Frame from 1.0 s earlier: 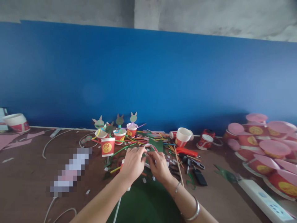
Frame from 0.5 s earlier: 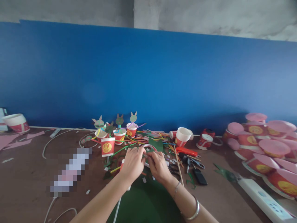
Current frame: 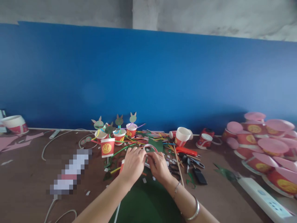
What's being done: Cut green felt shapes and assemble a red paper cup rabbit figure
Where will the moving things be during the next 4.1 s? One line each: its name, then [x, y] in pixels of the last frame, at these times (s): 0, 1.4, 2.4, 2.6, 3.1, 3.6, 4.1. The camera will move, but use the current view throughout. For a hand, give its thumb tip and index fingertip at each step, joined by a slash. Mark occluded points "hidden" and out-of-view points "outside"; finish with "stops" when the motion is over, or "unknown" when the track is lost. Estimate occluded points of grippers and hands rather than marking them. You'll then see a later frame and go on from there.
roll of tape: [149, 149] [156, 150] [158, 150] stops
left hand: [144, 155]/[145, 157] [140, 144]/[142, 149] [137, 158]/[141, 146] [139, 159]/[143, 147] [141, 161]/[145, 148] [141, 161]/[146, 147] [144, 157]/[145, 156]
right hand: [150, 158]/[146, 157] [156, 154]/[153, 156] [148, 156]/[147, 159] [146, 156]/[146, 159] [146, 157]/[145, 159] [146, 157]/[144, 157] [149, 155]/[148, 158]

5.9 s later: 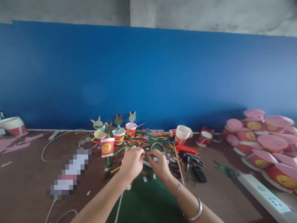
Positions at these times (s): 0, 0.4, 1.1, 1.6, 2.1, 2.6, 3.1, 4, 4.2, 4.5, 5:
red paper cup rabbit figure with green head and straws: [129, 185] [129, 185] [129, 185] [129, 185] [129, 185] [129, 185] [128, 178] [140, 184] [142, 184] [143, 184] [145, 185]
left hand: [143, 155]/[145, 157] [142, 155]/[145, 157] [139, 153]/[143, 155] [140, 154]/[143, 155] [140, 153]/[143, 154] [138, 155]/[143, 155] [137, 150]/[140, 147] [142, 156]/[141, 146] [144, 156]/[142, 147] [144, 155]/[142, 147] [146, 157]/[143, 148]
right hand: [148, 155]/[145, 158] [151, 153]/[149, 156] [157, 159]/[155, 156] [149, 158]/[147, 156] [147, 155]/[146, 157] [148, 158]/[145, 155] [150, 156]/[146, 157] [150, 153]/[151, 154] [150, 153]/[151, 154] [150, 152]/[151, 153] [149, 155]/[152, 149]

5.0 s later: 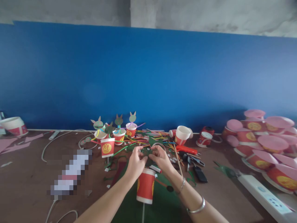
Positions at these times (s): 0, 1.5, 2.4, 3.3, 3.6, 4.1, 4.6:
red paper cup rabbit figure with green head and straws: [146, 186] [136, 163] [143, 178] [148, 159] [148, 159] [145, 168] [147, 171]
left hand: [146, 157]/[143, 148] [133, 142]/[131, 143] [147, 150]/[147, 147] [132, 145]/[127, 139] unknown
right hand: [149, 155]/[152, 150] [153, 148]/[153, 151] [148, 152]/[149, 157] [160, 146]/[161, 152] [159, 146]/[161, 151] [153, 149]/[153, 153] [153, 150]/[154, 153]

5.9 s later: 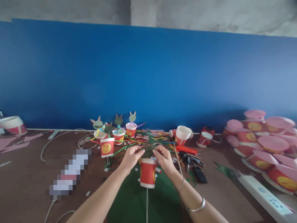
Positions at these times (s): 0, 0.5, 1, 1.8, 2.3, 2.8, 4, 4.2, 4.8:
left hand: [146, 150]/[146, 153] [144, 148]/[145, 150] [145, 149]/[144, 153] [145, 151]/[143, 155] [140, 148]/[141, 146] [143, 149]/[145, 150] [145, 151]/[144, 155] [145, 151]/[146, 151] [144, 151]/[145, 154]
right hand: [153, 150]/[154, 154] [151, 150]/[151, 153] [152, 150]/[153, 157] [151, 151]/[154, 158] [153, 150]/[149, 147] [152, 150]/[150, 155] [151, 151]/[152, 157] [152, 150]/[151, 155] [151, 151]/[150, 155]

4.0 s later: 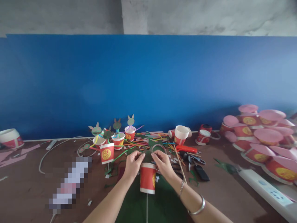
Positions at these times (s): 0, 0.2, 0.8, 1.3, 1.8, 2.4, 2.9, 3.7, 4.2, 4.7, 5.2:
red paper cup rabbit figure with green head and straws: [148, 177] [148, 177] [147, 177] [152, 173] [151, 173] [140, 159] [136, 156] [136, 157] [138, 159] [138, 160] [136, 157]
black-handled scissors: hidden hidden hidden hidden hidden hidden [169, 167] [170, 182] [162, 188] [162, 188] [159, 184]
left hand: [145, 154]/[145, 157] [145, 154]/[146, 154] [145, 154]/[145, 157] [150, 158]/[147, 148] [154, 162]/[154, 151] [140, 150]/[140, 143] [135, 148]/[135, 141] [135, 148]/[135, 143] [137, 150]/[137, 142] [137, 150]/[138, 142] [134, 148]/[135, 144]
right hand: [151, 153]/[153, 159] [152, 153]/[151, 157] [151, 154]/[150, 157] [155, 150]/[157, 157] [155, 150]/[151, 149] [156, 153]/[153, 152] [176, 170]/[167, 163] [173, 196]/[165, 184] [163, 203]/[158, 194] [161, 203]/[158, 196] [161, 198]/[156, 184]

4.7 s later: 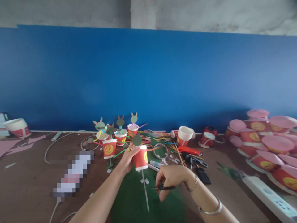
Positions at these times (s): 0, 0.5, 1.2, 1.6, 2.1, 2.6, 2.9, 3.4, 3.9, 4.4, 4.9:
red paper cup rabbit figure with green head and straws: [141, 157] [139, 155] [143, 160] [147, 165] [151, 170] [154, 163] [154, 160] [153, 169] [152, 171] stops
left hand: [140, 148]/[140, 140] [137, 145]/[137, 142] [142, 151]/[143, 140] [151, 157]/[148, 142] [154, 161]/[152, 147] [147, 154]/[145, 146] [140, 148]/[139, 146] [146, 148]/[145, 148] [146, 149]/[145, 152] [147, 150]/[146, 153] [148, 151]/[144, 155]
right hand: [161, 202]/[158, 195] [162, 197]/[157, 183] [158, 147]/[157, 147] [156, 147]/[159, 154] [156, 147]/[156, 152] [161, 145]/[163, 150] [164, 144]/[167, 149] [156, 147]/[158, 151] [155, 149]/[156, 154] [154, 149]/[155, 153] [155, 150]/[154, 152]

